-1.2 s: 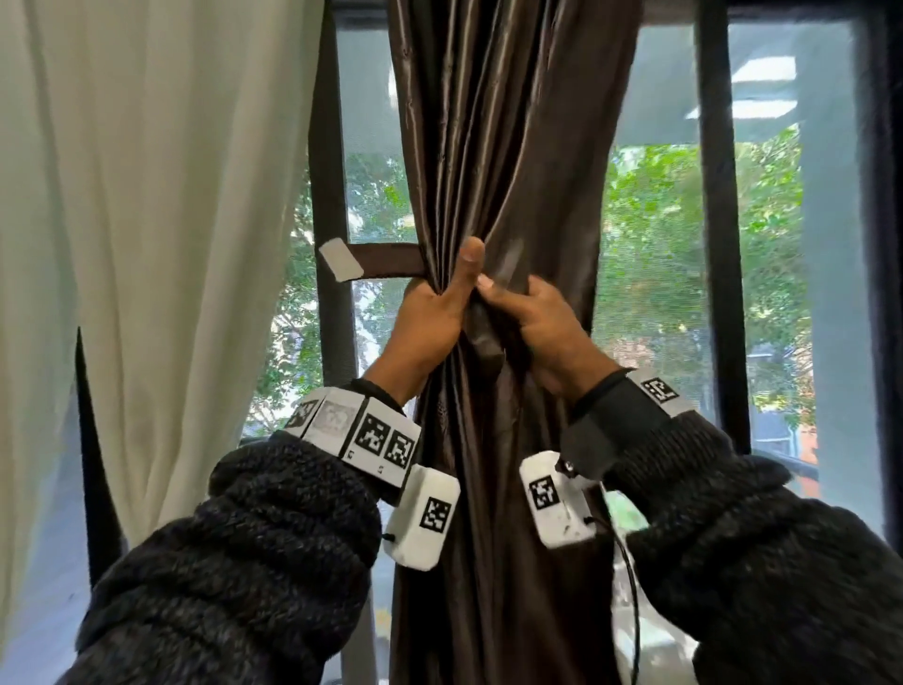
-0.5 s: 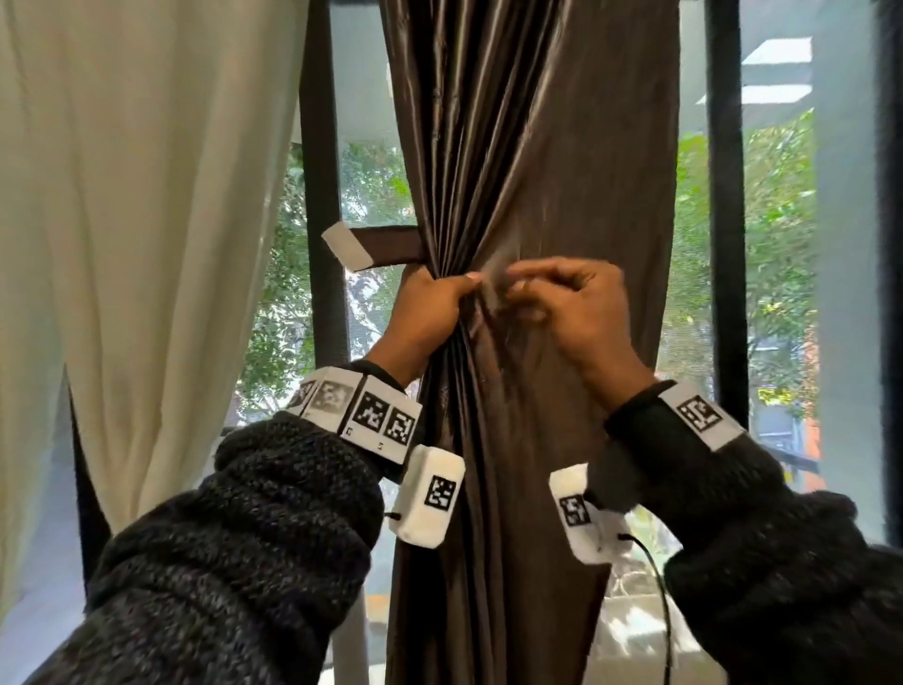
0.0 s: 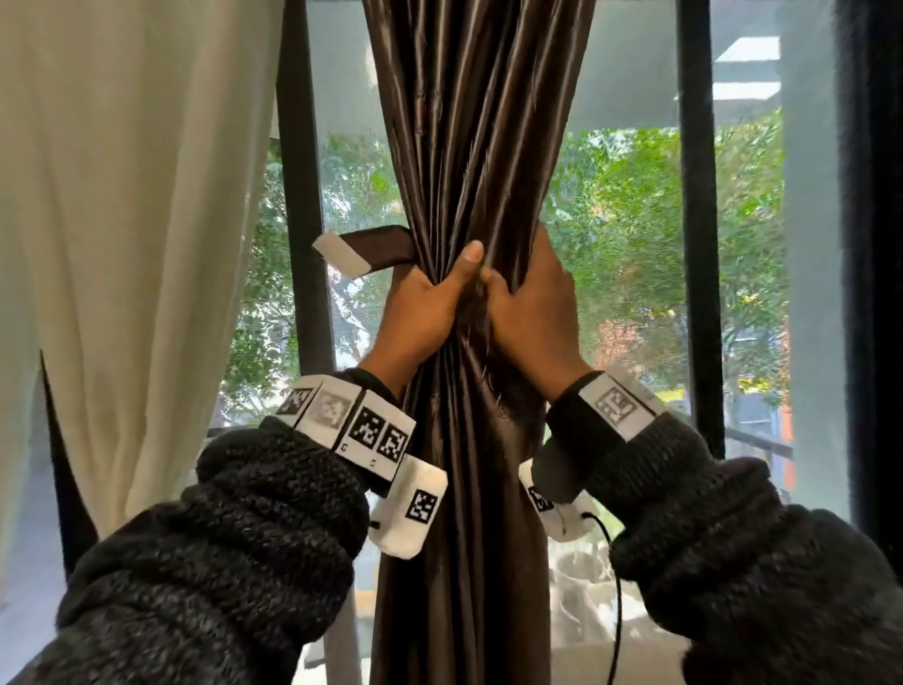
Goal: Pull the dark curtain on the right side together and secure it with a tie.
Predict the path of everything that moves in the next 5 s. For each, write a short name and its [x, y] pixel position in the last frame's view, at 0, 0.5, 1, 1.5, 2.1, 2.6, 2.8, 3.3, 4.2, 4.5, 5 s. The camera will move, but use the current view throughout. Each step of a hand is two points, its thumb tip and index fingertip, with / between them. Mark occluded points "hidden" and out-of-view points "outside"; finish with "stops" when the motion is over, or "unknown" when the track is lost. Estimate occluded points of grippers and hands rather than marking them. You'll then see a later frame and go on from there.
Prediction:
dark brown satin curtain: [473, 336] [474, 318] [492, 302] [467, 327] [462, 313] [461, 299] [462, 306] [441, 322] [449, 305] [433, 295] [449, 306]
brown curtain tie with white tabs: [372, 249] [387, 243] [393, 255] [398, 265] [442, 261] [500, 271] [479, 269] [468, 259] [443, 256] [421, 248] [439, 255]
left hand: [485, 238]/[484, 261] [488, 251]/[488, 257] [474, 263]/[478, 246] [474, 295]/[487, 268] [445, 222]/[460, 239] [519, 234]/[504, 267] [514, 300]/[501, 288] [469, 269]/[472, 281] [454, 280]/[381, 208] [449, 274]/[359, 210] [453, 290]/[395, 214]
right hand: [486, 270]/[512, 218] [472, 340]/[455, 312] [496, 235]/[501, 226] [405, 253]/[432, 249] [429, 237]/[438, 232] [425, 314]/[441, 296] [428, 335]/[430, 319] [496, 303]/[525, 254] [424, 181]/[433, 158] [361, 186]/[380, 167] [403, 192]/[420, 179]

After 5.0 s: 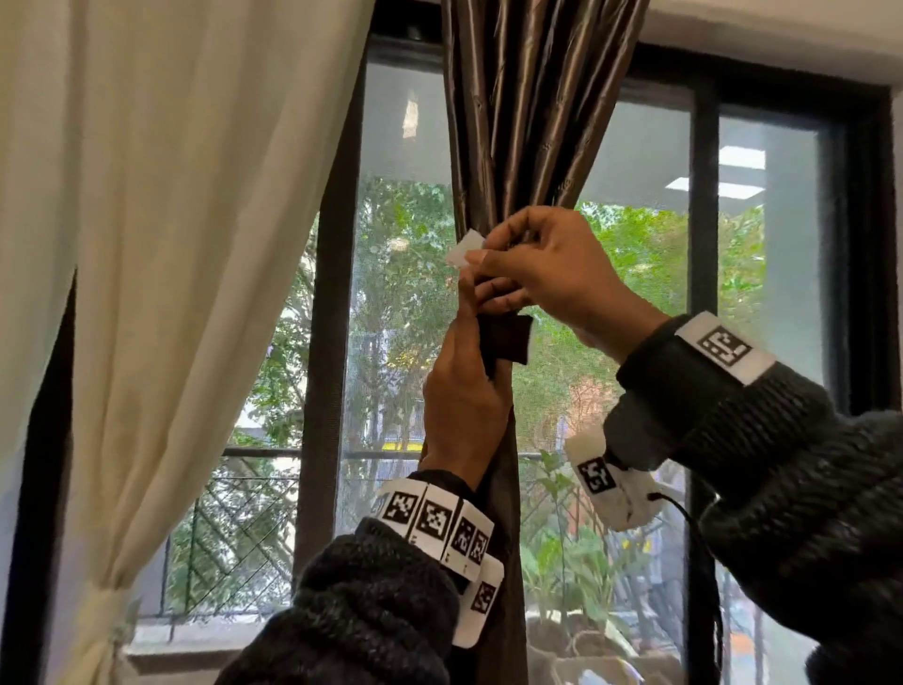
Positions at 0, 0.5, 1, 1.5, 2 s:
dark brown satin curtain: [497, 367] [502, 362] [504, 360] [500, 369] [515, 362]
brown curtain tie with white tabs: [497, 319] [502, 316] [498, 305] [483, 307] [499, 301]
left hand: [500, 351]/[459, 276] [504, 352]/[479, 272] [509, 344]/[470, 276] [515, 342]/[458, 281] [485, 277]/[496, 302]
right hand: [475, 259]/[492, 250] [499, 269]/[506, 269] [494, 283]/[482, 271] [459, 273]/[483, 285] [502, 284]/[561, 248]

